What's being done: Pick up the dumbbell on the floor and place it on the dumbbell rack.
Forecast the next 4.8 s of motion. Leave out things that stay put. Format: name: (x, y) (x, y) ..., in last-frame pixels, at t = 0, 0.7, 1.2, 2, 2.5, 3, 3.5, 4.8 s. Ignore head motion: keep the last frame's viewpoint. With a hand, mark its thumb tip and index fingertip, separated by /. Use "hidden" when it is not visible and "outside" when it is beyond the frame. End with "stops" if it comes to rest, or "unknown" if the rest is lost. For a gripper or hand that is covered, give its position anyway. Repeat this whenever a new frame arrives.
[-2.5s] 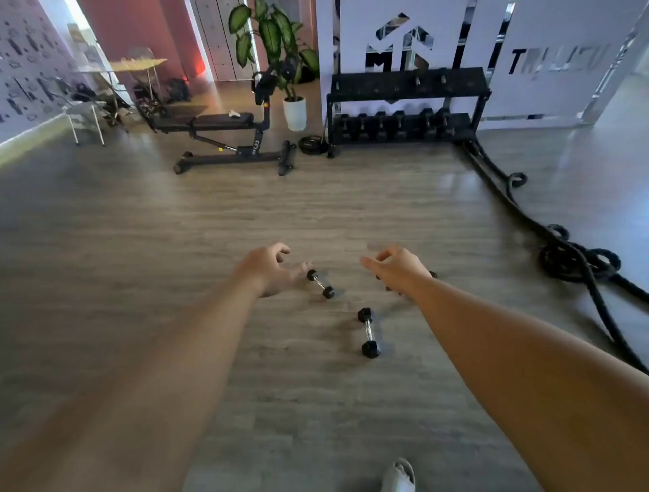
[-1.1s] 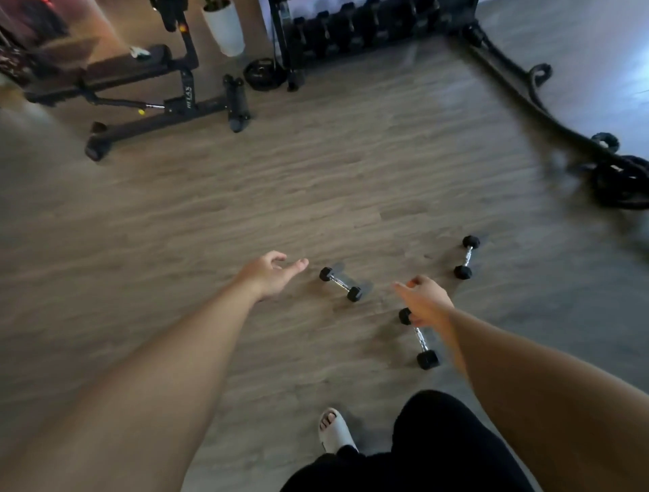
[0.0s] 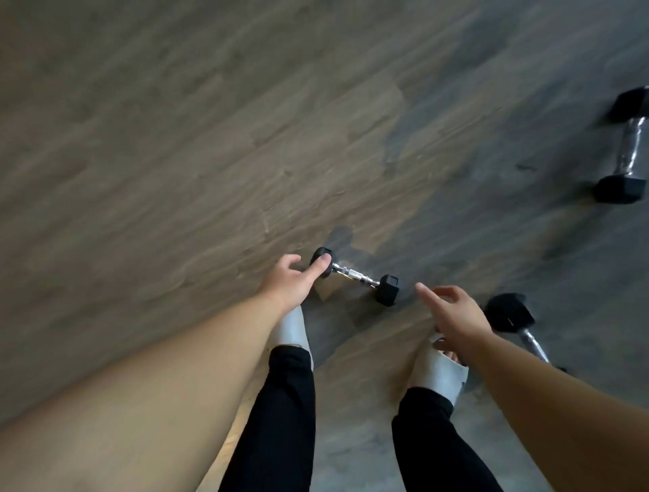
small black hex dumbbell: (355, 276) (351, 262) outside hidden hidden hidden hidden outside
left hand: (333, 250)/(304, 256) (331, 238)/(313, 232) unknown
right hand: (412, 279)/(427, 289) (380, 265)/(393, 267) outside unknown

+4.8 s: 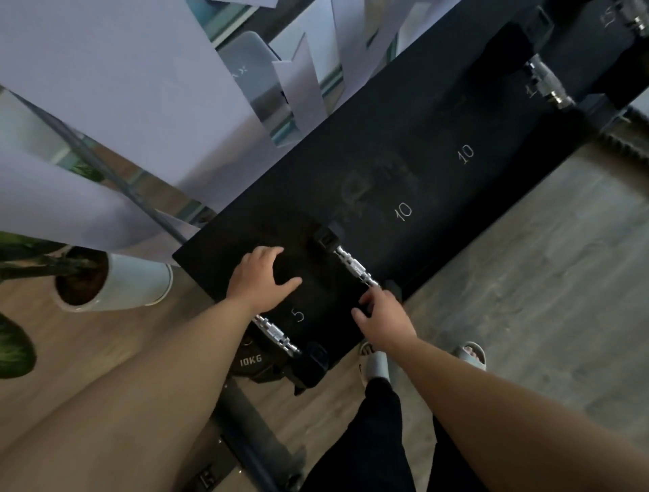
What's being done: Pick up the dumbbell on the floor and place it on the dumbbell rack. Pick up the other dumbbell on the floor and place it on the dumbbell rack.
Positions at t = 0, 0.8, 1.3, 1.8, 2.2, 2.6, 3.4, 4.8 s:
medium black hex dumbbell: (276, 336) (281, 329) (360, 250) (484, 165) (499, 123) (495, 138) (529, 122) hidden
left hand: (297, 283)/(277, 251) (261, 315)/(262, 276) (336, 227)/(322, 165) (469, 137)/(464, 84) (477, 107)/(468, 61) (473, 123)/(464, 84) (512, 119)/(496, 117) unknown
right hand: (348, 316)/(360, 306) (301, 349)/(328, 332) (383, 276)/(411, 266) (494, 197)/(520, 193) (511, 156)/(535, 153) (511, 168)/(531, 165) (610, 170)/(611, 184) unknown

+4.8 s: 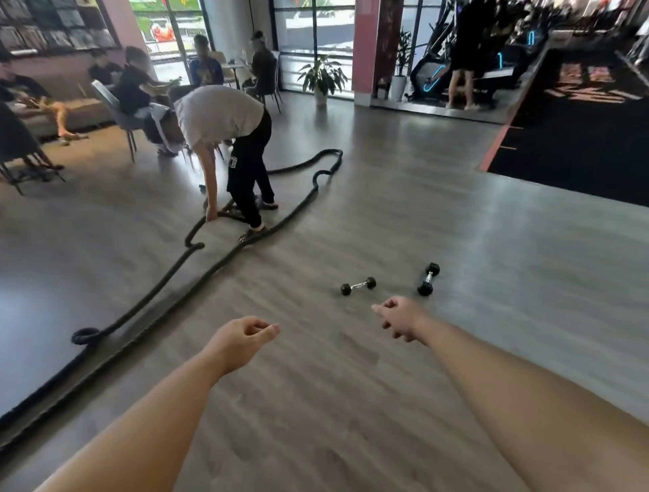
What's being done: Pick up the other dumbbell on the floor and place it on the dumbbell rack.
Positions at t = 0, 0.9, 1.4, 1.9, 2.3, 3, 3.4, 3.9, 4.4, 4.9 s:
small black hex dumbbell: (358, 286) (358, 286) (358, 286) (358, 286) (358, 286) (359, 279) (347, 227) (330, 183) (327, 223) (319, 364)
left hand: (284, 324)/(277, 335) (360, 217)/(355, 226) (362, 209)/(359, 217) (352, 214)/(349, 225) (350, 256)/(343, 264) (351, 277)/(343, 280) (338, 224)/(329, 226) (324, 176)/(311, 177) (330, 222)/(317, 233) (326, 368)/(312, 408)
right hand: (375, 304)/(385, 312) (396, 227)/(402, 235) (393, 215)/(398, 221) (378, 220)/(383, 224) (373, 254)/(379, 258) (365, 273)/(370, 273) (354, 224)/(360, 225) (338, 183)/(340, 184) (329, 215)/(322, 213) (319, 335)/(300, 332)

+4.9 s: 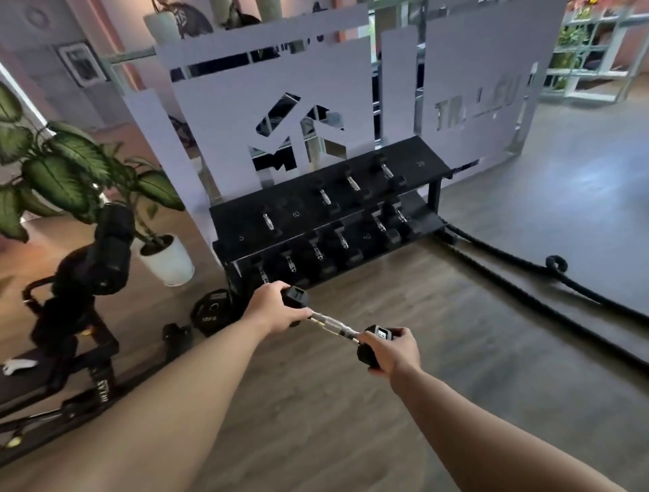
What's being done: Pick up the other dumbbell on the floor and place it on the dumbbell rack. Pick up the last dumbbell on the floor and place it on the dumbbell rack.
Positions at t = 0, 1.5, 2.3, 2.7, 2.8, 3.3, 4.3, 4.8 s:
small black hex dumbbell: (334, 326) (233, 219) (237, 231) (238, 234) (239, 234) (235, 225) hidden hidden
left hand: (314, 310)/(297, 295) (227, 205)/(227, 197) (233, 223)/(235, 215) (234, 224)/(235, 217) (234, 224)/(235, 217) (232, 216)/(234, 214) (303, 162)/(308, 175) (359, 278)/(366, 287)
right hand: (358, 334)/(379, 332) (239, 227)/(252, 233) (240, 237)/(249, 238) (234, 244)/(244, 241) (235, 244)/(244, 243) (243, 230)/(252, 232) (321, 184)/(321, 193) (375, 359)/(368, 375)

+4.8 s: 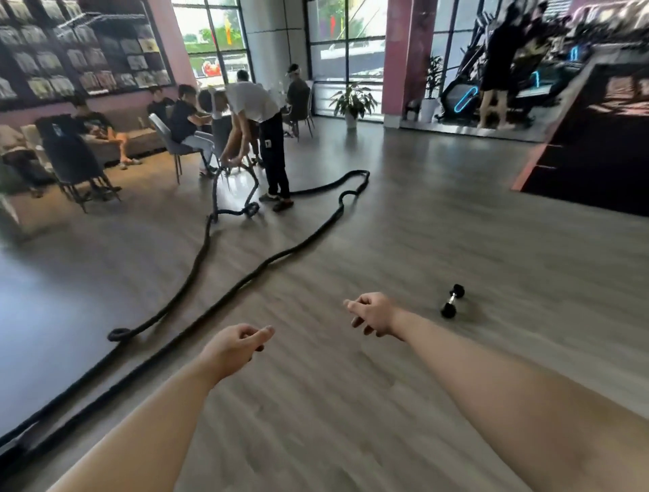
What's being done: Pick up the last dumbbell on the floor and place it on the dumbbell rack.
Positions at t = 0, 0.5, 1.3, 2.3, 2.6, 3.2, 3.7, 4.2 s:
medium black hex dumbbell: (452, 301) (452, 301) (452, 301) (452, 301) (452, 301) (450, 295) (421, 245) (377, 227)
left hand: (275, 324)/(266, 342) (402, 269)/(394, 285) (479, 229)/(474, 244) (441, 250)/(443, 258) (442, 279)/(440, 292) (445, 297)/(439, 304) (414, 246)/(404, 253) (372, 226)/(354, 235)
right hand: (345, 302)/(353, 315) (467, 262)/(469, 276) (528, 226)/(532, 235) (458, 242)/(462, 246) (447, 270)/(451, 273) (448, 286)/(450, 285) (419, 238)/(422, 240) (377, 219)/(377, 224)

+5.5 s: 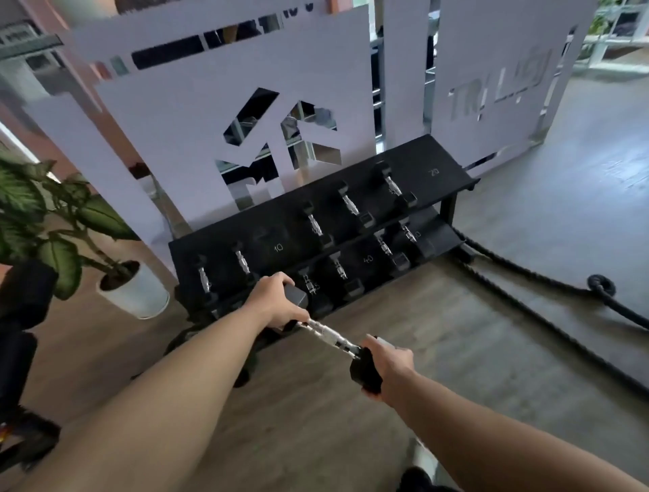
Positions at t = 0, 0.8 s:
medium black hex dumbbell: (331, 337) (268, 224)
left hand: (308, 313)/(293, 284) (260, 214)/(259, 198)
right hand: (354, 337)/(365, 344) (280, 231)/(291, 245)

